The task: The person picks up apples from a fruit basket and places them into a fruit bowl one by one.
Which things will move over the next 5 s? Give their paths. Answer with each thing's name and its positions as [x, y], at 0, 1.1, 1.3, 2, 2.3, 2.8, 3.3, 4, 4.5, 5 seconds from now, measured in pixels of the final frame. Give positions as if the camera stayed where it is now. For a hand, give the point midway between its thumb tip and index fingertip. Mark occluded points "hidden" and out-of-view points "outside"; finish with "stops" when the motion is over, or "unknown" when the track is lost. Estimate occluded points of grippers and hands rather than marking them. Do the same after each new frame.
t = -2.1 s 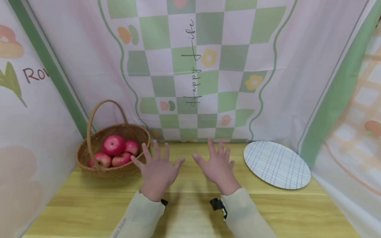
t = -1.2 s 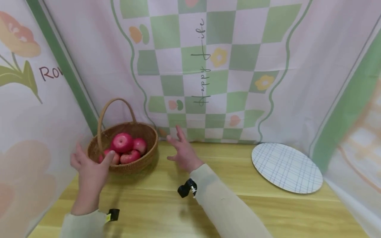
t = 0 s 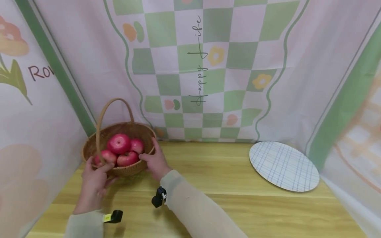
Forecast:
wicker basket with handle: [120, 149] [152, 149] [158, 148] [173, 156] [178, 160] stops
red apple: [120, 144] [152, 144] [158, 145] [172, 152] [176, 154] [177, 153] [176, 152] [179, 157] [180, 159] [185, 160]
red apple: [127, 159] [156, 161] [162, 163] [176, 172] [179, 175] stops
red apple: [105, 159] [136, 157] [142, 157] [155, 164] [158, 166] stops
red apple: hidden [142, 142] [149, 143] [163, 149] [167, 151] [170, 150] stops
left hand: [111, 159] [142, 160] [148, 160] [161, 161] [164, 164] stops
right hand: [154, 146] [186, 153] [192, 155] [206, 166] [210, 170] [219, 141] [183, 148] [182, 151] [184, 157] [189, 160]

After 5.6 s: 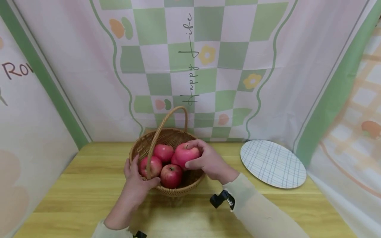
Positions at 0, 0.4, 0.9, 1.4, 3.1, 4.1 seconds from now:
red apple: [187, 155] [214, 152] [261, 148] [273, 151] hidden [271, 146]
right hand: [193, 157] [222, 154] [266, 145] [279, 145] unknown

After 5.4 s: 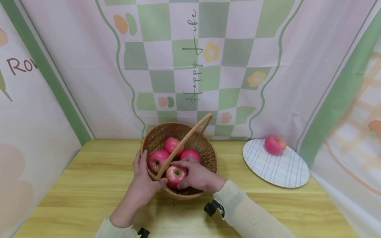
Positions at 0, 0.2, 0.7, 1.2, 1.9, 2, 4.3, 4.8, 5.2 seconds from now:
red apple: [176, 177] [176, 178] [176, 181] [178, 181] [193, 174] [195, 173] [298, 161] [301, 163] [300, 164]
right hand: [181, 176] [180, 176] [179, 181] [181, 182] [197, 172] [199, 172] [302, 158] [307, 159] [305, 160]

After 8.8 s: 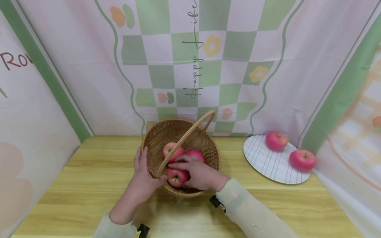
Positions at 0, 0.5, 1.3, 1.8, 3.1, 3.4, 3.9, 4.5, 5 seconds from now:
red apple: [177, 176] [177, 177] [180, 182] [183, 178] [241, 155] [266, 147] [266, 150] [259, 149] [257, 147]
right hand: [185, 175] [184, 177] [185, 183] [187, 178] [249, 150] [273, 139] [274, 141] [268, 143] [270, 144]

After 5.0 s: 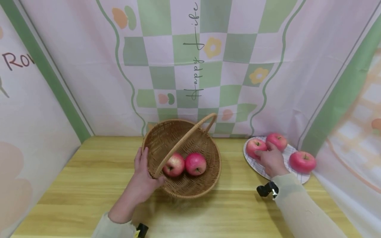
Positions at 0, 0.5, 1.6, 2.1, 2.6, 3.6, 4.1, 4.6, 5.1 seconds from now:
red apple: [174, 165] [174, 165] [174, 165] [172, 167] [171, 167] [172, 172] [171, 177] [174, 175] [195, 165]
right hand: [270, 145] [263, 136] [187, 164] [180, 166] [181, 168] [178, 175] [176, 178] [179, 174] [204, 159]

